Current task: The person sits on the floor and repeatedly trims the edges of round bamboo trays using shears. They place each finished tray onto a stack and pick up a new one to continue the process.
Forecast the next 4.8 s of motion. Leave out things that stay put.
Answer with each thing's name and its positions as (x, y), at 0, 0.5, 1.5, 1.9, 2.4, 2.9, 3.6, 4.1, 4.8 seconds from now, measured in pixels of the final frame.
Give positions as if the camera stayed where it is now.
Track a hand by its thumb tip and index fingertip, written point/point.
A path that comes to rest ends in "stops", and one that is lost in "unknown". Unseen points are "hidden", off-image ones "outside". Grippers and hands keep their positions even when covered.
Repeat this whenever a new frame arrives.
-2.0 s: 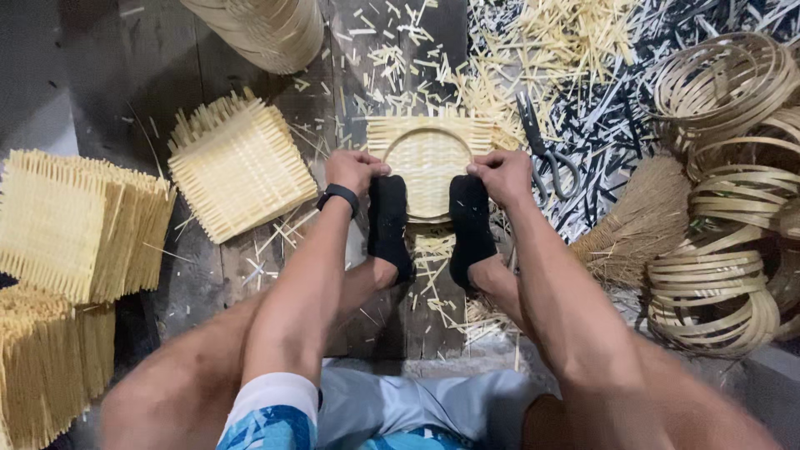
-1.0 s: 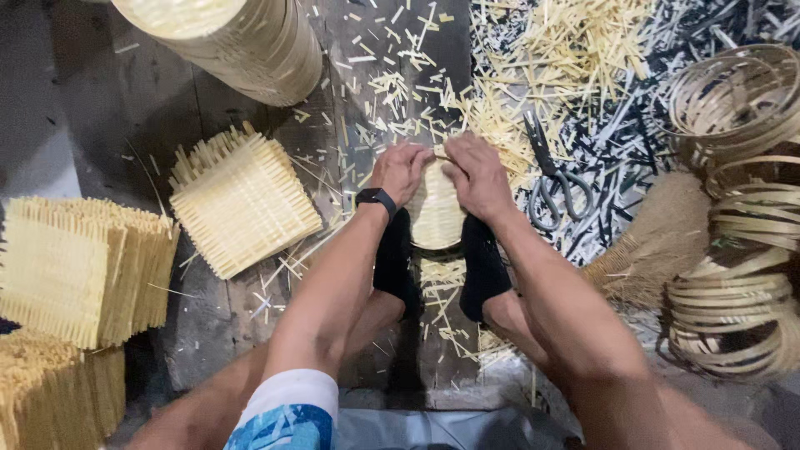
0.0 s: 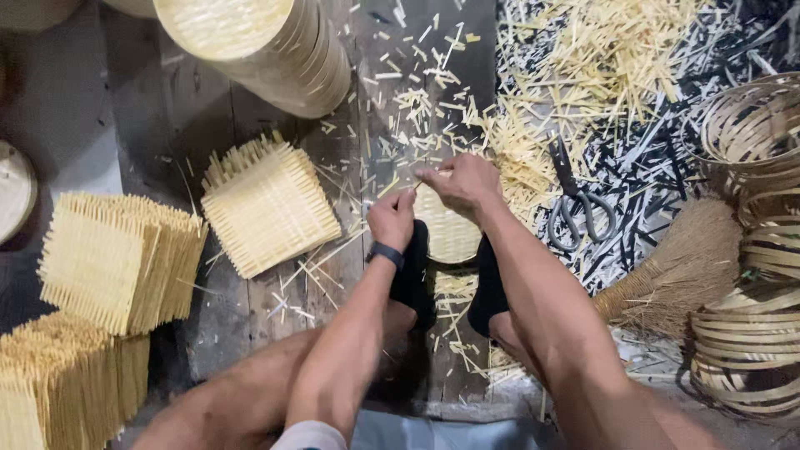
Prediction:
metal shears: (571, 194) (571, 194) (571, 194) (571, 196) (564, 244) (533, 228) (537, 221) (529, 217) (532, 216)
left hand: (410, 192)/(407, 199) (451, 201)/(444, 174) (378, 226)/(378, 216) (483, 250)/(445, 199) (470, 249)/(441, 200) (481, 256)/(460, 205) (481, 249)/(449, 196) (469, 249)/(448, 198) (480, 252)/(450, 204)
right hand: (417, 172)/(443, 171) (602, 214)/(616, 215) (441, 247)/(455, 192) (555, 220)/(584, 201) (553, 271)/(566, 262) (535, 243)/(562, 238) (546, 231)/(567, 226) (535, 233)/(559, 220) (536, 227)/(558, 220)

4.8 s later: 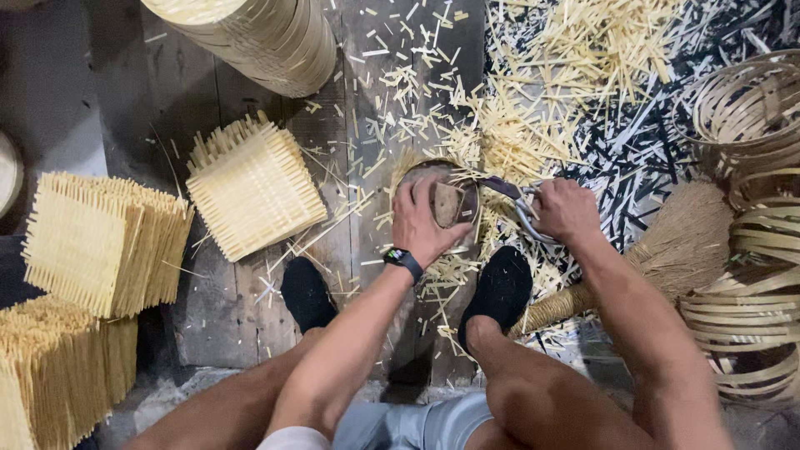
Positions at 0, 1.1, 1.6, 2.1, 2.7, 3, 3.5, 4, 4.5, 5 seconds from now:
round woven bamboo tray: (439, 200) (445, 203) (446, 204) (445, 210) (448, 218) (449, 224) (445, 223) (443, 211) (449, 196) (457, 190)
round wooden mold with handle: (440, 200) (445, 203) (447, 204) (447, 211) (449, 222) (449, 226) (446, 225) (443, 210) (455, 216) (464, 206)
metal shears: (518, 195) (510, 189) (521, 194) (504, 194) (572, 182) stops
left hand: (461, 227)/(432, 179) (461, 233)/(435, 176) (462, 234)/(445, 177) (440, 249)/(466, 194) (453, 181)/(451, 176) (459, 183)/(455, 180) (413, 215)/(406, 212) (422, 241)/(420, 237) (420, 225)/(413, 215) (443, 175)/(446, 170)
right hand: (520, 206)/(543, 199) (524, 200)/(542, 198) (527, 208)/(550, 200) (514, 212)/(541, 197) (507, 212)/(519, 194) (483, 207)/(486, 210) (485, 223)/(487, 226) (474, 238)/(473, 241) (473, 222)/(485, 207) (466, 208)/(476, 196)

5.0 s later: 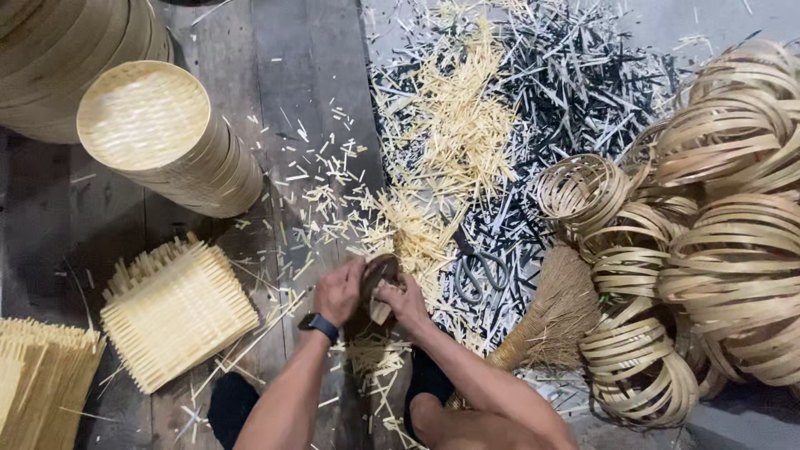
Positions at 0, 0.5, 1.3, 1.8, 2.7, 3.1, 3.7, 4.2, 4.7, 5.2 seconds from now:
round woven bamboo tray: (372, 275) (322, 285) (129, 118) (136, 123) (156, 137) stops
round wooden mold with handle: (380, 288) (463, 287) (468, 294) (468, 291) (347, 291) (340, 293) hidden hidden hidden hidden
square woven bamboo mat: (181, 319) (181, 319) (181, 319) (181, 319) (181, 319) (155, 320) (342, 304) (348, 297) (361, 300) (362, 310)
left hand: (354, 263)/(357, 259) (362, 306)/(347, 287) (123, 166)/(139, 165) (130, 177)/(148, 175) (319, 295)/(313, 291) (202, 347)/(190, 321) (366, 356)/(363, 343) (300, 316)/(292, 307) (311, 320)/(294, 308) (265, 327)/(236, 316)
right hand: (380, 289)/(388, 277) (443, 283)/(469, 261) (450, 296)/(476, 274) (451, 291)/(474, 271) (373, 288)/(370, 272) (400, 313)/(397, 313) (382, 299)/(383, 286) (376, 298)/(391, 286) (443, 263)/(460, 250) (585, 236)/(585, 227)

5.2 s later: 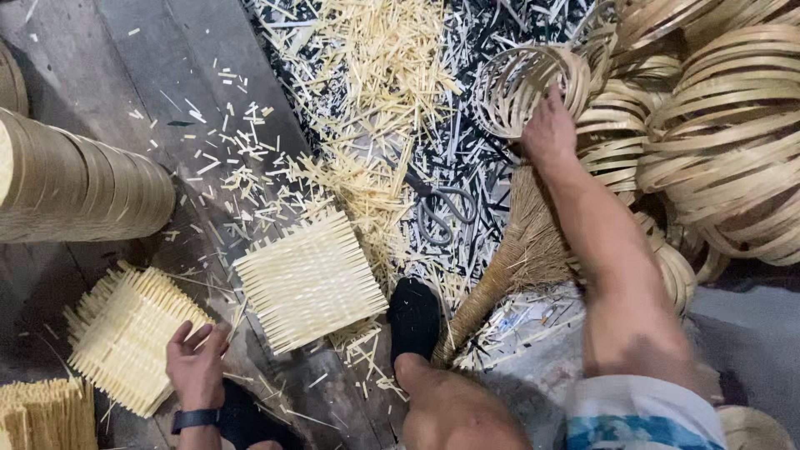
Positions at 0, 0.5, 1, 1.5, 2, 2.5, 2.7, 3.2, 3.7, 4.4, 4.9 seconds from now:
bundle of small bamboo hoops: (531, 90) (515, 214) (513, 195) (515, 216) stops
single thin bamboo hoop: hidden hidden hidden (375, 240) outside (304, 414) (231, 309) (276, 331) (310, 294) (316, 283) (318, 284)
left hand: (221, 328)/(190, 324) (219, 322)/(196, 311) (205, 311)/(179, 302) (346, 306)/(340, 273) (165, 352)/(263, 351) (216, 312)/(261, 340) (158, 323)/(192, 328) (208, 292)/(212, 317) (269, 306)/(264, 300) (275, 298)/(268, 295) (278, 297)/(272, 295)
right hand: (544, 142)/(544, 130) (487, 266)/(504, 240) (492, 213)/(493, 216) (347, 280)/(353, 277) (225, 432)/(216, 422) (224, 389)/(228, 366) (281, 282)/(282, 296) (297, 269)/(315, 293) (338, 271)/(341, 262) (348, 263)/(351, 254) (350, 264)/(355, 254)

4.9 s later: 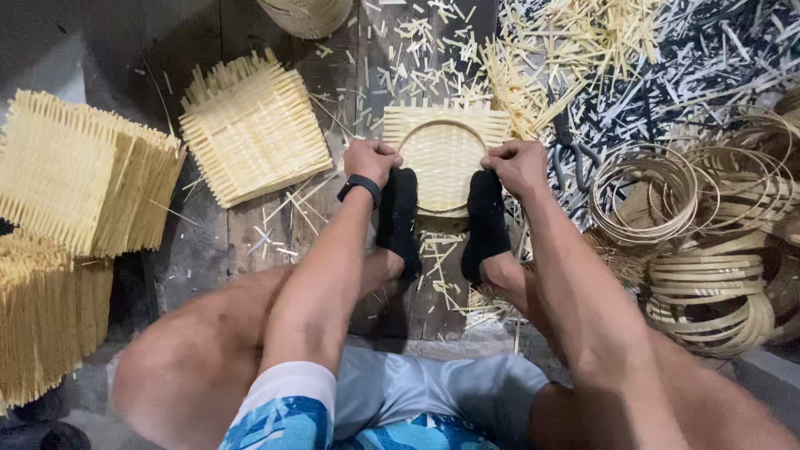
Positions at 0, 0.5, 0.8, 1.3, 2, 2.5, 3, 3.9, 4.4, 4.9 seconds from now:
metal shears: (566, 144) (566, 144) (566, 144) (566, 144) (566, 144) (566, 144) (566, 144) (566, 144) (566, 144) (559, 164)
square woven bamboo mat: (444, 159) (455, 153) (454, 149) (455, 152) (449, 161) (439, 161) (433, 171) (463, 156) (458, 149) (470, 150)
left hand: (397, 161)/(391, 156) (439, 126)/(438, 123) (436, 129)/(436, 125) (440, 130)/(436, 122) (437, 126)/(438, 122) (432, 121)/(420, 121) (400, 141)/(388, 140) (398, 185)/(396, 165) (413, 163)/(406, 145) (465, 192)/(450, 142)
right hand: (484, 160)/(491, 155) (413, 216)/(422, 169) (413, 212)/(420, 168) (415, 210)/(419, 169) (452, 134)/(455, 118) (458, 102)/(454, 112) (436, 106)/(438, 107) (449, 189)/(462, 137) (439, 178)/(449, 131) (555, 198)/(569, 185)

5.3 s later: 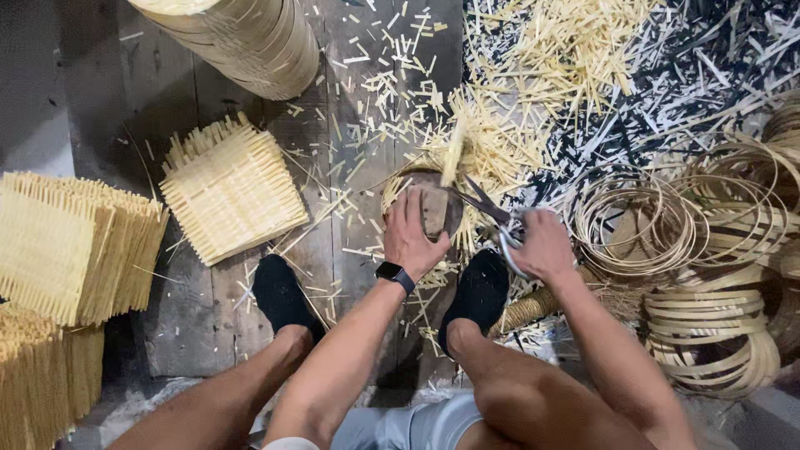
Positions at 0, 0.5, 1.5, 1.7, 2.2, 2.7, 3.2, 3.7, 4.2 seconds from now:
metal shears: (502, 220) (484, 204) (493, 202) (483, 200) (487, 208) (496, 205) (494, 205) (488, 201) (479, 198)
left hand: (443, 234)/(414, 189) (445, 235)/(414, 187) (433, 242)/(422, 190) (438, 235)/(424, 187) (423, 246)/(439, 201) (428, 241)/(418, 183) (442, 230)/(410, 183) (448, 235)/(430, 183) (439, 248)/(446, 194)
right hand: (492, 236)/(522, 216) (495, 218)/(521, 205) (504, 206)/(517, 209) (496, 214)/(519, 200) (499, 209)/(516, 207) (500, 216)/(523, 214) (503, 212)/(525, 206) (491, 219)/(519, 205) (494, 214)/(514, 200)

